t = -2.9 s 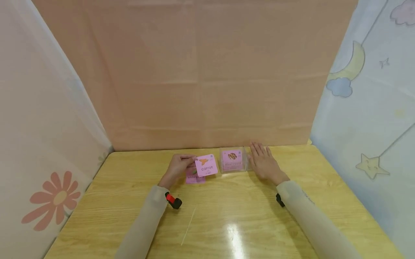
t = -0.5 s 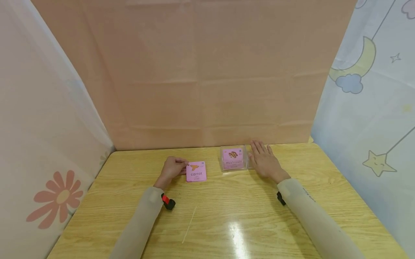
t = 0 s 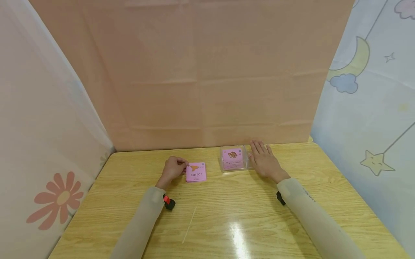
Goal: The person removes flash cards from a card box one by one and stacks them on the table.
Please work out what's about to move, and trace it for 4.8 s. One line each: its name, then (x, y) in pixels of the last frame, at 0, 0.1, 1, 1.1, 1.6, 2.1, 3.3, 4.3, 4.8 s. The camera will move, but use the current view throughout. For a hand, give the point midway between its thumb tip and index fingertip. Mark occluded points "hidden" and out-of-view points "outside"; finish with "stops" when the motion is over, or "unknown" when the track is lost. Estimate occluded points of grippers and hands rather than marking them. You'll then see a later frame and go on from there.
left hand: (190, 166) (190, 166) (190, 166) (190, 166) (190, 167) (190, 165) (194, 159) (204, 154) (208, 153)

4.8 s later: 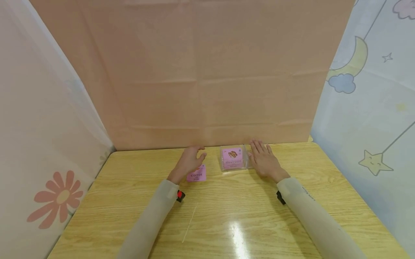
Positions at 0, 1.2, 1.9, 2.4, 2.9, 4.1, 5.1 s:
left hand: (208, 153) (225, 152) (232, 152) (236, 155) (238, 156) (240, 158) (241, 159)

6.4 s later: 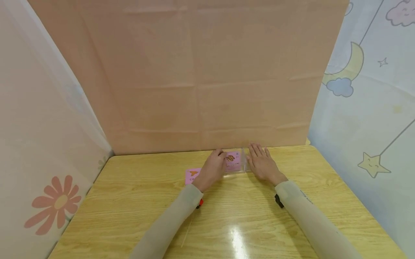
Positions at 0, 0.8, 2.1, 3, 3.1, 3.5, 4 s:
pink mushroom flash card: (232, 160) (231, 160) (231, 159) (230, 153) (230, 152) (228, 150) (224, 153)
left hand: (229, 157) (227, 158) (226, 156) (224, 151) (224, 151) (222, 148) (218, 149)

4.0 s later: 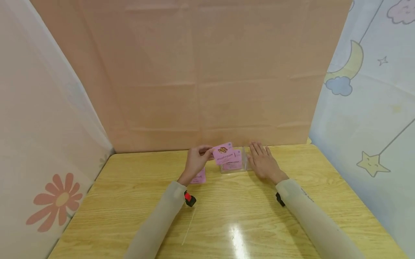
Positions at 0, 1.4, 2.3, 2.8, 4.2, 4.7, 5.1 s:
pink mushroom flash card: (224, 153) (207, 165) (198, 172) stops
left hand: (217, 150) (198, 161) (190, 166) stops

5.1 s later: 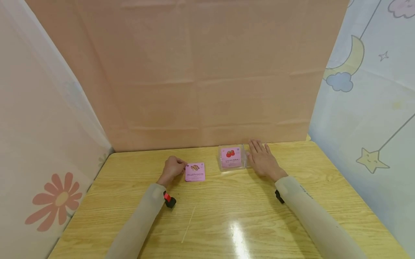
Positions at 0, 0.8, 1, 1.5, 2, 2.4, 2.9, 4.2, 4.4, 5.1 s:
left hand: (188, 166) (188, 167) (187, 167) (186, 165) (191, 161) (196, 158) (200, 156) (215, 151) (217, 150) (223, 149)

